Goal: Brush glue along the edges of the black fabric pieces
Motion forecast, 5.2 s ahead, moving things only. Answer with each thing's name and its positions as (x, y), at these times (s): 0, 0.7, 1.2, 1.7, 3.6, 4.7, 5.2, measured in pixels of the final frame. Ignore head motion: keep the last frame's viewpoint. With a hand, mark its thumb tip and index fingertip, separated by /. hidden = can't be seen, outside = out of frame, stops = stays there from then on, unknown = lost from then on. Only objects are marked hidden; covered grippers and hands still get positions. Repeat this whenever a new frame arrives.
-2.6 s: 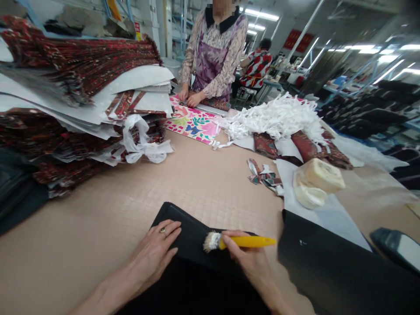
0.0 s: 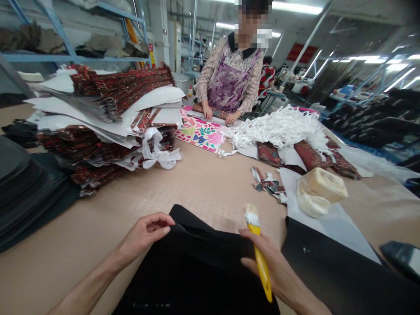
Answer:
yellow-handled glue brush: (259, 249) (223, 225) (200, 209) (207, 221) (278, 314) (286, 272) (286, 267)
black fabric piece: (203, 261) (186, 283) hidden hidden hidden hidden hidden
black fabric piece: hidden (226, 254) (226, 254) (226, 254) (212, 293) (221, 265) (215, 270)
left hand: (171, 228)/(172, 226) (178, 249)/(187, 240) (173, 247)/(179, 225) (173, 245)/(177, 222) (152, 294)/(159, 291) (168, 227)/(180, 228) (171, 224)/(170, 226)

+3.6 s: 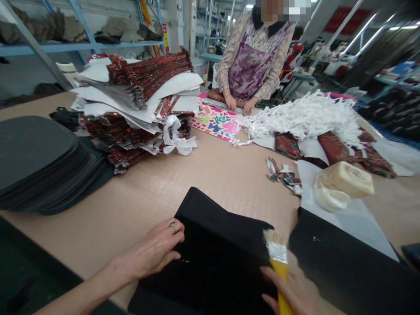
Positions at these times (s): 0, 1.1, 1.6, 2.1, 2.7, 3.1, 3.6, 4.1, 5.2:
yellow-handled glue brush: (281, 280) (293, 248) (293, 245) (268, 212) (207, 192) (220, 200) (246, 222) (260, 223) (298, 235)
black fabric piece: (220, 262) (229, 242) (223, 245) (215, 255) hidden hidden hidden hidden hidden
left hand: (177, 249)/(182, 248) (186, 203)/(196, 205) (189, 202)/(188, 203) (188, 206)/(195, 206) (187, 216)/(193, 200) (187, 216)/(192, 200) (189, 213)/(193, 199) (200, 215)/(205, 202) (201, 202)/(206, 201)
right hand: (268, 286)/(260, 272) (271, 245)/(272, 231) (273, 242)/(272, 230) (257, 204)/(254, 199) (196, 191)/(196, 188) (206, 197)/(206, 198) (232, 219)/(232, 218) (244, 216)/(242, 215) (285, 229)/(279, 228)

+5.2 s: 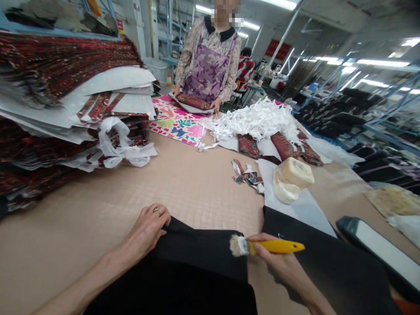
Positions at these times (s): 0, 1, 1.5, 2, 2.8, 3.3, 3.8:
yellow-handled glue brush: (266, 247) (225, 256) hidden hidden (189, 245) (248, 254) (275, 245)
black fabric piece: (203, 249) (188, 261) (182, 298) hidden hidden hidden hidden
left hand: (160, 228)/(165, 225) (141, 245)/(147, 251) (122, 298)/(139, 282) (145, 270)/(151, 235) (148, 266)/(148, 230) (150, 241)/(157, 228) (157, 231)/(167, 220)
right hand: (253, 242)/(248, 242) (215, 264)/(209, 245) unknown

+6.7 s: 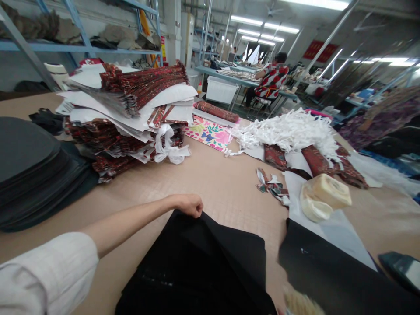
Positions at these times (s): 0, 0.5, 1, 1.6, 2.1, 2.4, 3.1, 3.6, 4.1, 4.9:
yellow-handled glue brush: hidden hidden (219, 211) (204, 206) (235, 233) (224, 227) (250, 240) (264, 239) (317, 259) (261, 252)
black fabric piece: (213, 267) (204, 276) hidden hidden hidden hidden hidden hidden hidden hidden
black fabric piece: hidden (221, 248) (221, 248) (221, 248) (221, 248) (221, 248) (221, 248) (221, 248) (220, 245) (210, 260)
left hand: (197, 214)/(201, 218) (204, 250)/(213, 238) (190, 244)/(187, 214) (189, 243)/(185, 214) (191, 239)/(189, 212) (195, 237)/(194, 213) (195, 233)/(196, 214) (194, 217)/(196, 209) (193, 206)/(195, 209) (182, 222)/(183, 229)

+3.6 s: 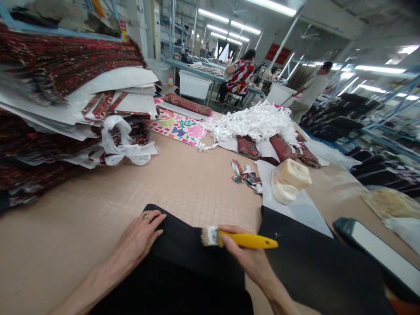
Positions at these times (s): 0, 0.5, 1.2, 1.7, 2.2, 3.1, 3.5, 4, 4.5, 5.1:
yellow-handled glue brush: (239, 239) (290, 249) (237, 253) (218, 240) (195, 225) (203, 243) (218, 248) (236, 244) (266, 250) (168, 210)
black fabric piece: (196, 249) (197, 248) (177, 272) (166, 302) hidden hidden hidden hidden hidden hidden
left hand: (161, 228)/(165, 218) (159, 216)/(162, 219) (136, 244)/(137, 253) (156, 258)/(166, 249) (151, 261)/(149, 227) (151, 256)/(149, 224) (158, 250)/(160, 225) (158, 248)/(161, 224) (157, 246)/(162, 223) (160, 271)/(166, 253)
right hand: (227, 237)/(223, 231) (269, 235)/(265, 223) (224, 265)/(217, 244) (222, 272)/(217, 251) (180, 224)/(180, 215) (187, 241)/(186, 242) (202, 242)/(202, 240) (223, 242)/(220, 237) (254, 245)/(251, 243) (156, 209)/(162, 219)

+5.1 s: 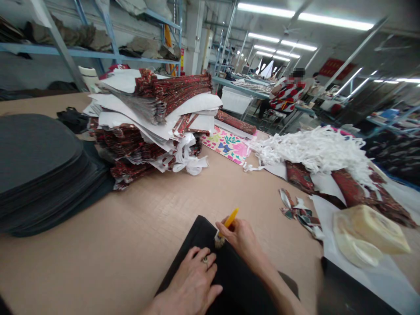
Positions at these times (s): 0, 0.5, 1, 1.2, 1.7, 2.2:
yellow-handled glue brush: (226, 227) (233, 216) (296, 283) (348, 309) (311, 301) (299, 299)
black fabric piece: (236, 276) (236, 276) (236, 276) (241, 276) (235, 275) (230, 282)
left hand: (222, 288)/(222, 270) (204, 256)/(206, 236) (205, 236)/(212, 229) (207, 230)/(213, 228) (215, 232)/(218, 234) (210, 241)/(212, 245)
right hand: (216, 221)/(220, 234) (218, 210)/(215, 215) (278, 276)/(272, 270) (321, 291)/(314, 287) (291, 285)/(282, 265) (284, 298)/(275, 274)

